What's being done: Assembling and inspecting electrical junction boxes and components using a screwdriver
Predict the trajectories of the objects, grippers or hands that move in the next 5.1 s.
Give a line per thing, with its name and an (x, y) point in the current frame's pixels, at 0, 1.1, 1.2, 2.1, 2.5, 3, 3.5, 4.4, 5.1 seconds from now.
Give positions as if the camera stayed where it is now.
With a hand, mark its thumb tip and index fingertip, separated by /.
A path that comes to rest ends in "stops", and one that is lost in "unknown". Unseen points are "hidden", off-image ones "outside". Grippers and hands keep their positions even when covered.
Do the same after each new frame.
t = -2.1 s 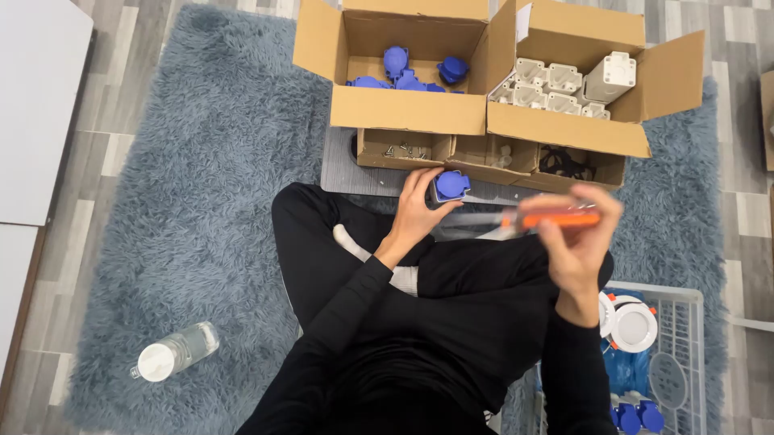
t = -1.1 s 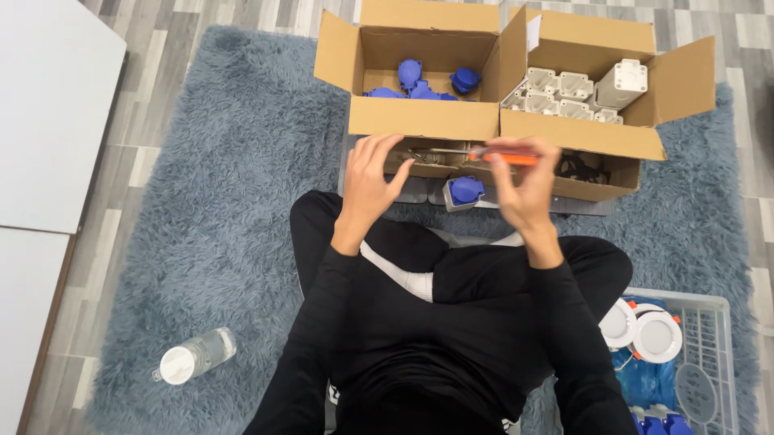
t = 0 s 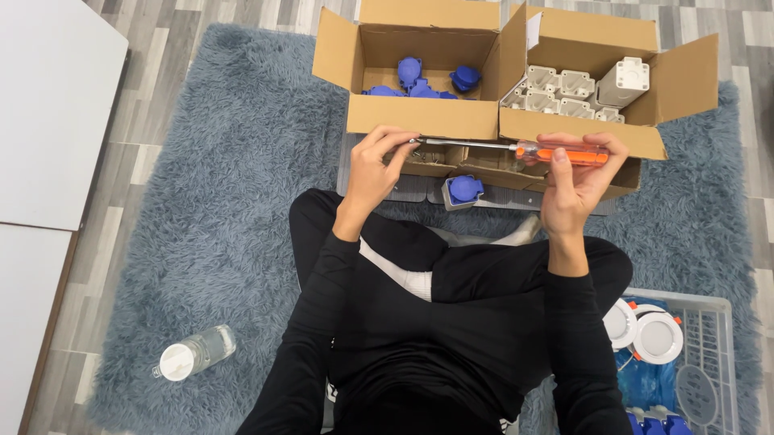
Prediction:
orange-handled screwdriver: (521, 150) (519, 167) (519, 167) (550, 161) (535, 145) (521, 145) (504, 150) (497, 155) (499, 157)
small metal screw: (415, 140) (411, 162) (411, 163) (455, 189) (474, 176) (474, 184) hidden hidden hidden
left hand: (414, 142)/(420, 134) (412, 163)/(418, 155) (411, 163)/(417, 157) (459, 206)/(455, 175) (475, 213)/(459, 181) (466, 213)/(464, 185) stops
right hand: (560, 147)/(590, 140) (562, 165)/(594, 155) (561, 167)/(595, 156) (581, 140)/(650, 110) (551, 128)/(592, 96) (531, 134)/(562, 87) (523, 149)/(525, 92) (508, 154)/(501, 96) (522, 155)/(503, 95)

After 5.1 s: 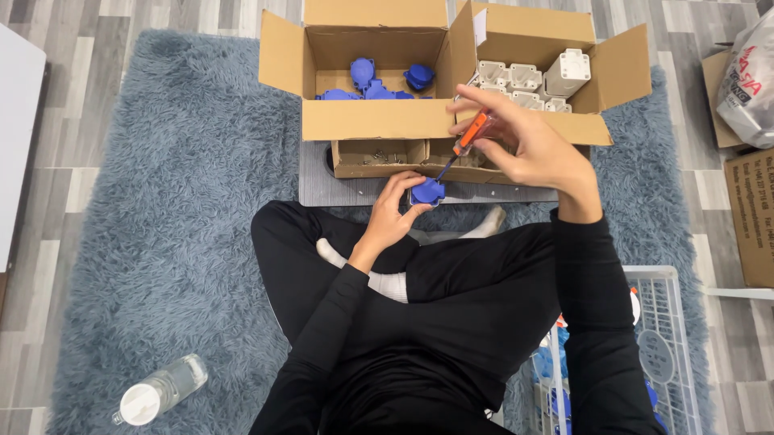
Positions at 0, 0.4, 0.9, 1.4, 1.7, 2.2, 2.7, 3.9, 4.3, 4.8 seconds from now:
right hand: (482, 145)/(459, 87) (444, 124)/(456, 82) (478, 143)/(461, 82) (439, 133)/(456, 84) (475, 148)/(452, 89) (440, 141)/(457, 92) (450, 143)/(451, 99) (442, 136)/(459, 94) (464, 157)/(454, 99) (442, 145)/(456, 96)

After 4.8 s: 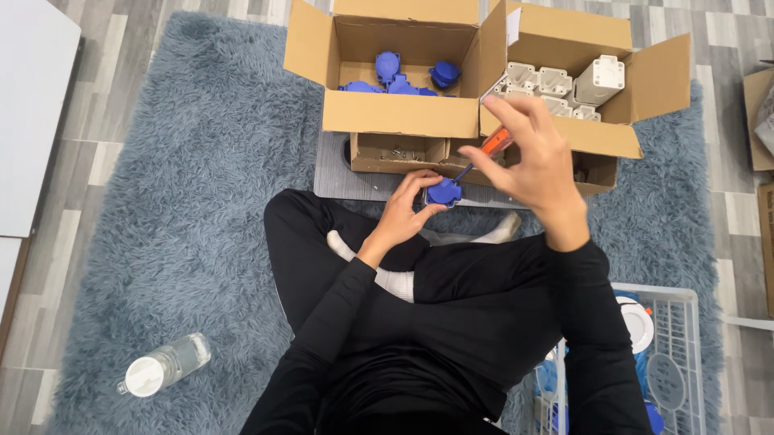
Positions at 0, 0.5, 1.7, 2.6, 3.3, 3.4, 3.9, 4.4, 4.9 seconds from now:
orange-handled screwdriver: (481, 152) (483, 151) (453, 150) (500, 167) (509, 185) (511, 185) (539, 178) (540, 159) (504, 158)
small metal screw: hidden hidden hidden (402, 151) (405, 171) (408, 174) (427, 193) (465, 183) (457, 188)
left hand: (447, 207)/(442, 178) (448, 205)/(443, 176) (449, 212)/(445, 179) (412, 160)/(407, 131) (403, 173)/(406, 166) (407, 176)/(407, 170) (430, 206)/(428, 194) (452, 220)/(444, 181) (450, 215)/(440, 183)
right hand: (465, 146)/(484, 96) (470, 140)/(491, 94) (453, 153)/(480, 137) (525, 168)/(561, 158) (541, 187)/(574, 181) (544, 189)/(578, 181) (574, 169)/(632, 138) (561, 143)/(611, 111) (512, 153)/(541, 106)

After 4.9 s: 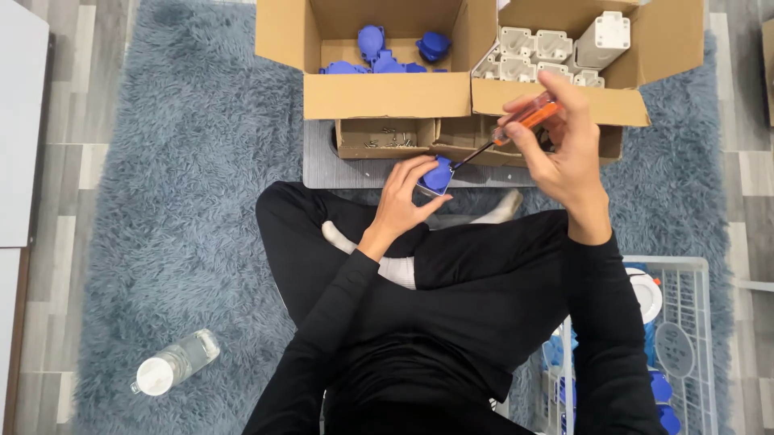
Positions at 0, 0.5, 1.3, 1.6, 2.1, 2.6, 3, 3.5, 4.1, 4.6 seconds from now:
orange-handled screwdriver: (501, 135) (481, 138) (481, 133) (478, 134) (478, 135) (472, 144) (475, 139) stops
right hand: (510, 128)/(540, 75) (469, 125)/(501, 73) (458, 120)/(487, 68) (462, 128)/(479, 74) (461, 118)/(487, 71) (484, 143)/(475, 85) (451, 126)/(476, 74) (464, 129)/(473, 81) (491, 141)/(478, 79) (462, 127)/(470, 77)

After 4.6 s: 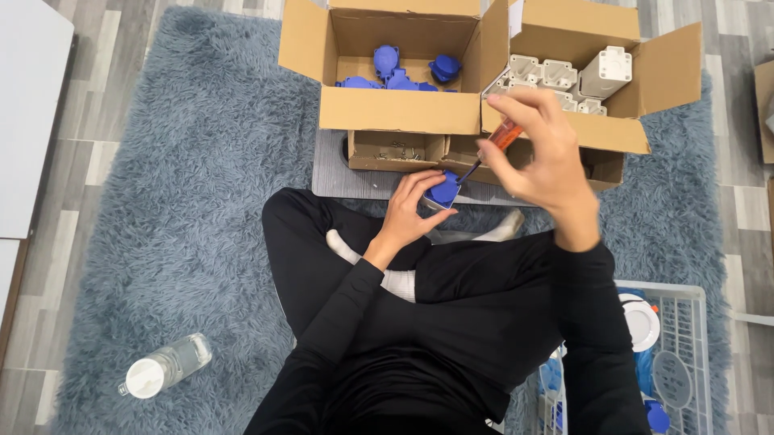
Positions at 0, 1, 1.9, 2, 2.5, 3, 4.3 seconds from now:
right hand: (475, 142)/(486, 97) (499, 157)/(491, 100) (500, 156)/(491, 101) (490, 149)/(493, 97) (486, 148)/(480, 89) (467, 140)/(489, 86) (509, 159)/(495, 94)

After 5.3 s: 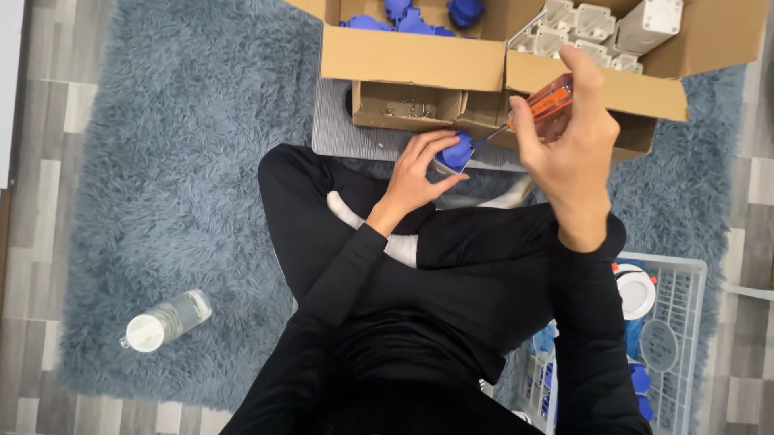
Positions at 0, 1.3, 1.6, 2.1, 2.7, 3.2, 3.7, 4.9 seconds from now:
orange-handled screwdriver: (513, 122) (496, 101) (520, 105) (524, 106) (537, 109) (543, 111) (507, 134) (413, 131)
small metal screw: hidden hidden (410, 97) (409, 97) (410, 97) (415, 108) hidden (427, 172)
left hand: (465, 178)/(457, 139) (451, 143)/(441, 110) (412, 105)/(407, 81) (404, 103)/(405, 95) (403, 105)/(405, 93) (409, 111)/(410, 105) (462, 162)/(459, 119) (427, 140)/(420, 87)
right hand: (518, 97)/(567, 46) (519, 105)/(558, 82) (555, 104)/(598, 86) (560, 107)/(603, 91) (582, 111)/(622, 97) (582, 110)/(632, 92) (537, 128)/(597, 82) unknown

